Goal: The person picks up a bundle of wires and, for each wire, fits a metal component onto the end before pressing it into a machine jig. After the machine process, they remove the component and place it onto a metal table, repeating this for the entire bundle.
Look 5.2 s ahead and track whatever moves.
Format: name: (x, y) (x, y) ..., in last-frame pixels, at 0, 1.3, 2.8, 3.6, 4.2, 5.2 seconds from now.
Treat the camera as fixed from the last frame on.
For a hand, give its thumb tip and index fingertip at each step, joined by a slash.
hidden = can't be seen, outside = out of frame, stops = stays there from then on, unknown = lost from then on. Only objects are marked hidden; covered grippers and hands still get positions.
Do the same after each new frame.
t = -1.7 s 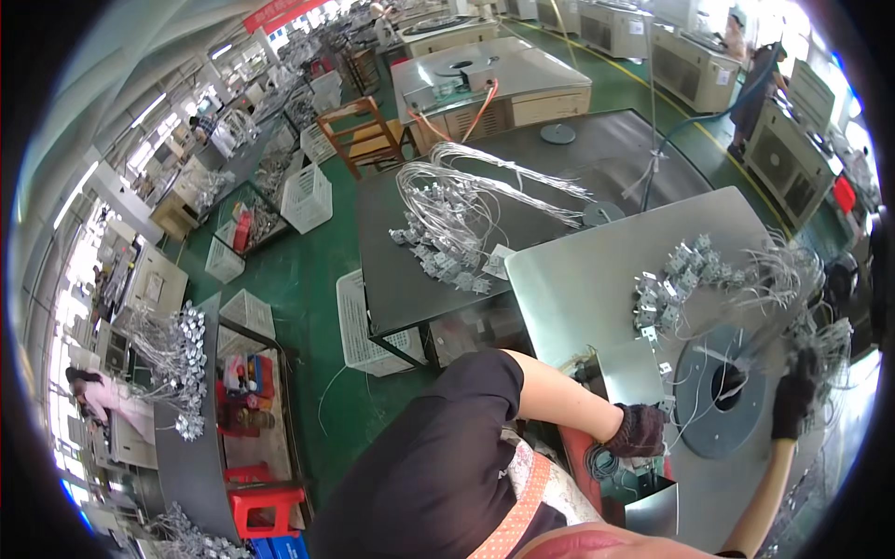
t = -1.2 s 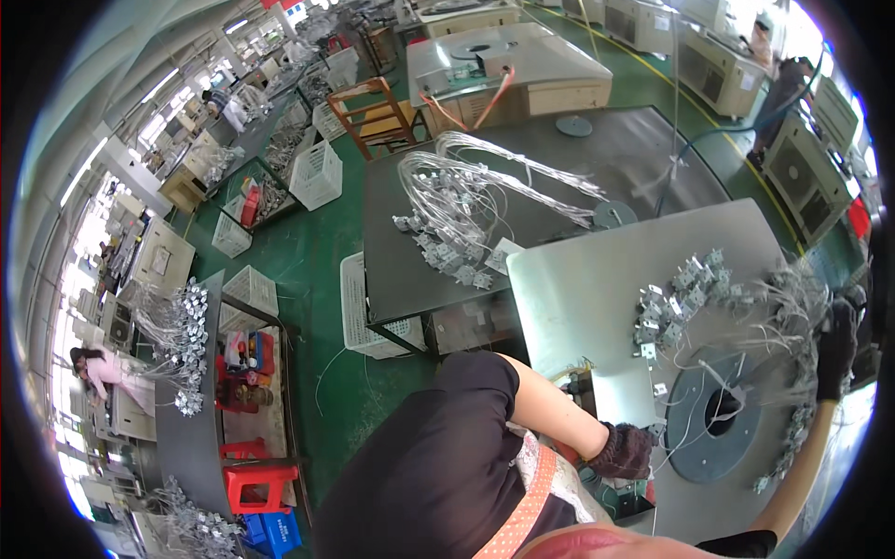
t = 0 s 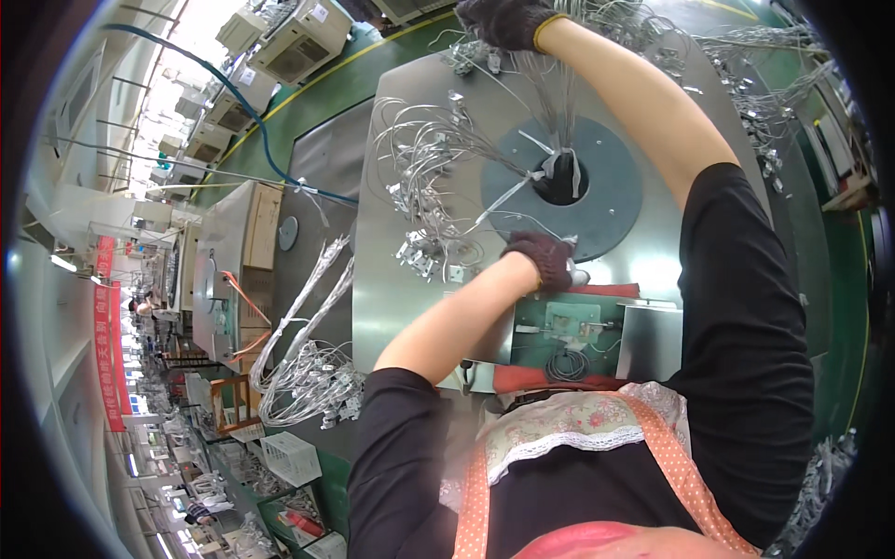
bundle of silver wires with metal components: (482, 126) (423, 128) (219, 474) (326, 531) (312, 415) (307, 398)
square metal component with wire: (572, 263) (528, 265) hidden hidden hidden hidden
left hand: (581, 282)/(565, 250) (416, 135)/(415, 122) (115, 427)/(106, 414) (300, 536)/(299, 536) (281, 427)/(274, 419) (301, 421)/(277, 375)
right hand: (478, 28)/(476, 25) (482, 28)/(482, 26) (284, 274)/(243, 276) (223, 468)/(221, 473) (268, 298)/(264, 296) (396, 277)/(389, 257)

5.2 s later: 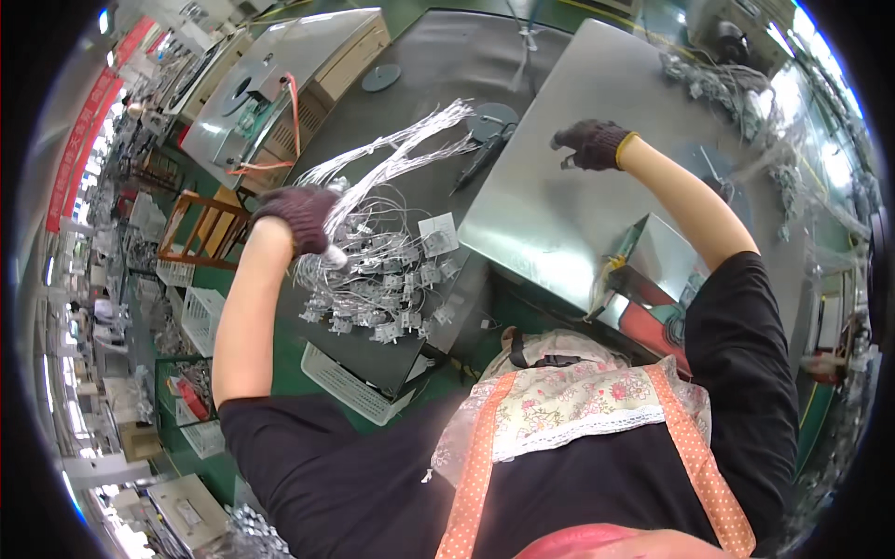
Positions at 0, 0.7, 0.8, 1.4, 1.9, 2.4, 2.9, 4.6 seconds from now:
bundle of silver wires with metal components: (357, 238) (364, 221) stops
square metal component with wire: hidden (786, 227) (786, 227) (786, 227) (786, 227) (786, 227) (768, 275) (721, 243)
left hand: (339, 263)/(333, 187) (598, 265)/(607, 234) (614, 273)/(621, 240) (683, 236)/(681, 196) (754, 130)/(716, 96) (724, 78)/(724, 83) (751, 67)/(746, 70) (709, 92)/(713, 77)
right hand: (565, 164)/(558, 144) (568, 245)/(551, 188) (563, 251)/(566, 207) (704, 210)/(713, 173) (788, 131)/(790, 94) (781, 125)/(783, 107) (790, 163)/(782, 130) (744, 189)/(764, 169)

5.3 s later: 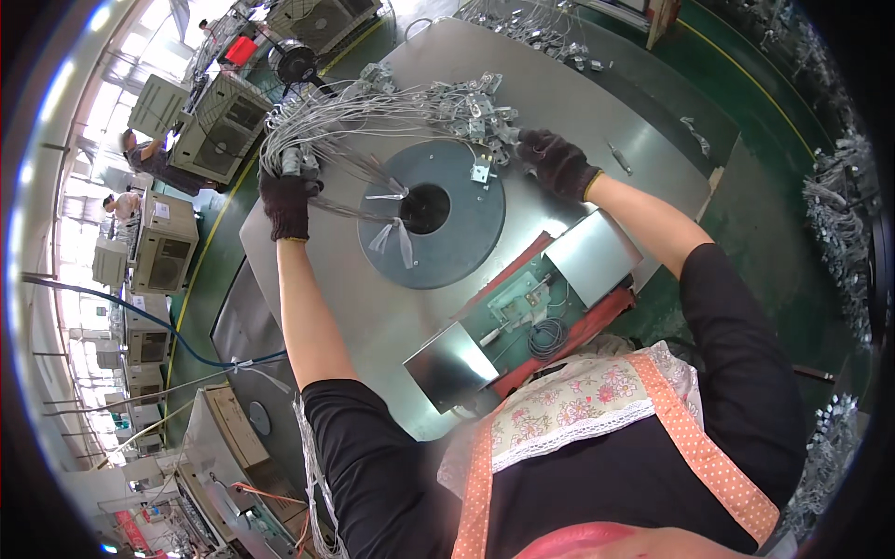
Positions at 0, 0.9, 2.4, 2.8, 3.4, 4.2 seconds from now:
bundle of silver wires with metal components: (357, 115) (356, 115) (314, 131) (384, 90) (366, 104) (366, 104)
square metal component with wire: (520, 148) (560, 174) (662, 224) (649, 289) (512, 282) (517, 276)
left hand: (292, 149)/(293, 142) (300, 137)/(290, 126) (307, 129)/(278, 131) (362, 108)/(353, 107) (427, 306)/(383, 285) (430, 312)/(390, 299)
right hand: (526, 168)/(515, 148) (560, 182)/(556, 173) (655, 223)/(642, 186) (659, 271)/(611, 242) (540, 278)/(490, 252) (536, 292)/(497, 251)

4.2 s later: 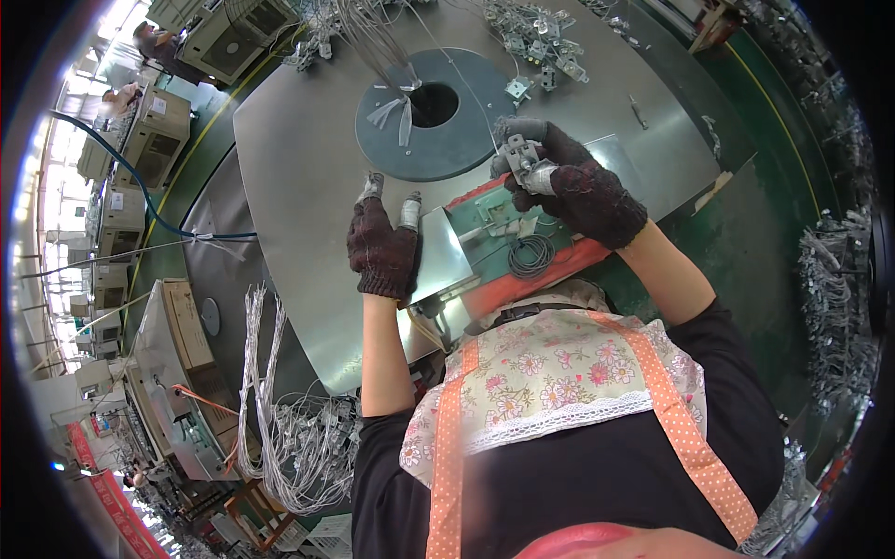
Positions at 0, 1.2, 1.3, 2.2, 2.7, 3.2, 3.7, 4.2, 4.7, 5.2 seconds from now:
square metal component with wire: (523, 158) (492, 214) (493, 213) (519, 205) (511, 212) (511, 207) (506, 215) (505, 214) (502, 207) (497, 216)
square metal component with wire: hidden hidden hidden (565, 68) (572, 70) (576, 66) (579, 61) (609, 75) (654, 65) (680, 89)
left hand: (413, 202)/(374, 180) (414, 198)/(387, 179) (429, 199)/(403, 175) (523, 228)/(500, 196) (516, 232)/(493, 200) (516, 225)/(498, 192) (510, 232)/(492, 198) (511, 231)/(492, 199) (507, 227)/(488, 194) (503, 233)/(484, 201)
right hand: (541, 175)/(505, 132) (519, 215)/(505, 201) (520, 217)/(506, 200) (560, 102)/(551, 77) (583, 78)/(574, 59) outside (567, 90)/(579, 56) (616, 72)/(612, 50) (646, 64)/(644, 32) (667, 96)/(674, 62)

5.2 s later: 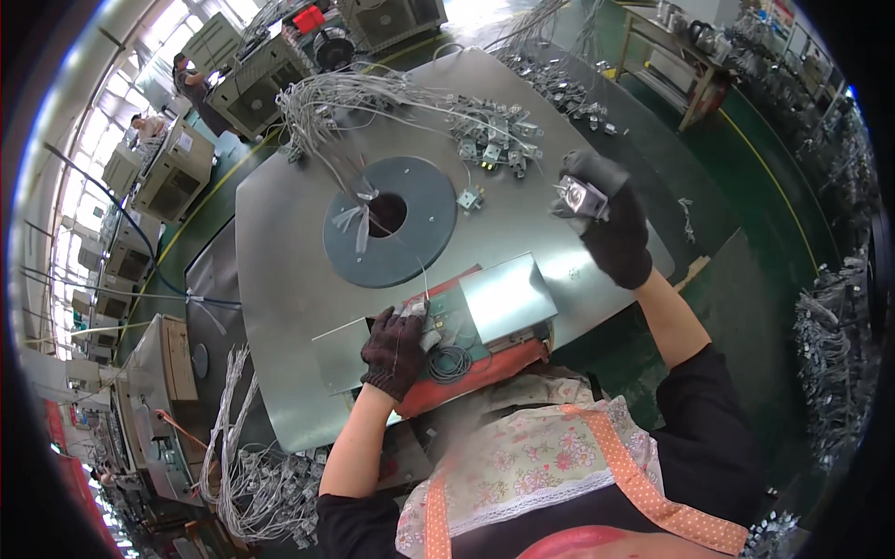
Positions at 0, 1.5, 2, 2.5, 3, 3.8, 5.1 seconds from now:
square metal component with wire: (431, 320) (439, 316) (408, 315) (374, 313) (342, 312) stops
square metal component with wire: (582, 198) (545, 225) (430, 322) (430, 321) (449, 317) (442, 319) (431, 319)
square metal component with wire: hidden hidden hidden hidden hidden (554, 189) (477, 274)
left hand: (436, 335)/(421, 305) (447, 329)/(432, 302) (360, 295)/(357, 283) (380, 296)/(373, 282) (444, 332)/(441, 306) (438, 335)/(426, 307) (432, 330)/(425, 303)
right hand: (568, 208)/(574, 168) (544, 240)/(515, 211) (454, 327)/(430, 314) (448, 325)/(433, 310) (465, 321)/(438, 298) (553, 199)/(549, 163) (491, 262)/(443, 242)

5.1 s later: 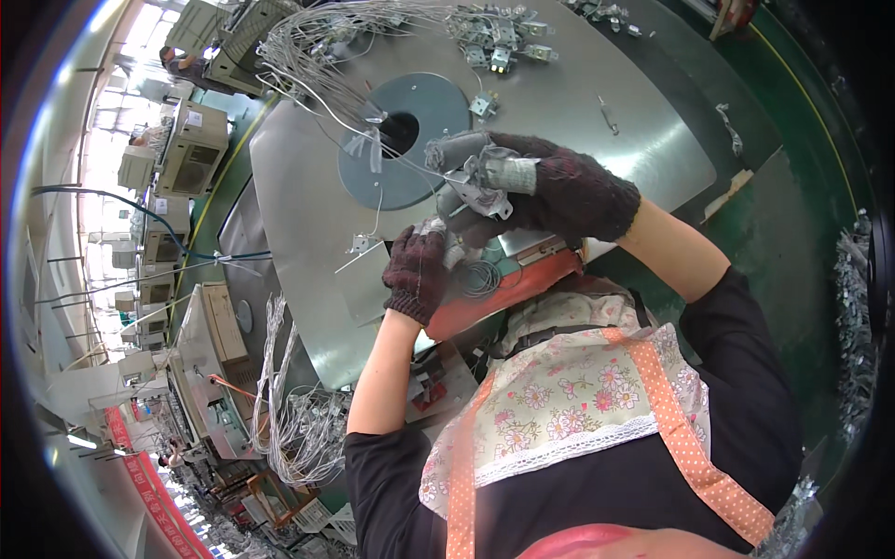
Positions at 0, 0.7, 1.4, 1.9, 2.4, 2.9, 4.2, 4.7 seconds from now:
square metal component with wire: (454, 240) (458, 232) hidden hidden (461, 234) hidden (340, 244) (340, 244)
square metal component with wire: (478, 186) (474, 180) (441, 204) (440, 200) (458, 203) (457, 242) (471, 232) (467, 237)
square metal component with wire: (482, 106) (482, 106) (482, 106) (482, 106) (482, 106) (482, 106) (479, 100) (495, 126)
left hand: (457, 251)/(446, 224) (466, 250)/(450, 222) (470, 253)/(467, 230) (469, 250)/(469, 232) (468, 254)/(463, 228) (385, 219)/(385, 208) (472, 254)/(452, 225) (468, 257)/(447, 230)
right hand: (491, 171)/(438, 157) (486, 203)/(449, 159) (462, 231)/(409, 176) (455, 225)/(412, 175) (477, 230)/(433, 175) (475, 244)/(454, 228) (487, 126)/(463, 110) (512, 140)/(484, 126)

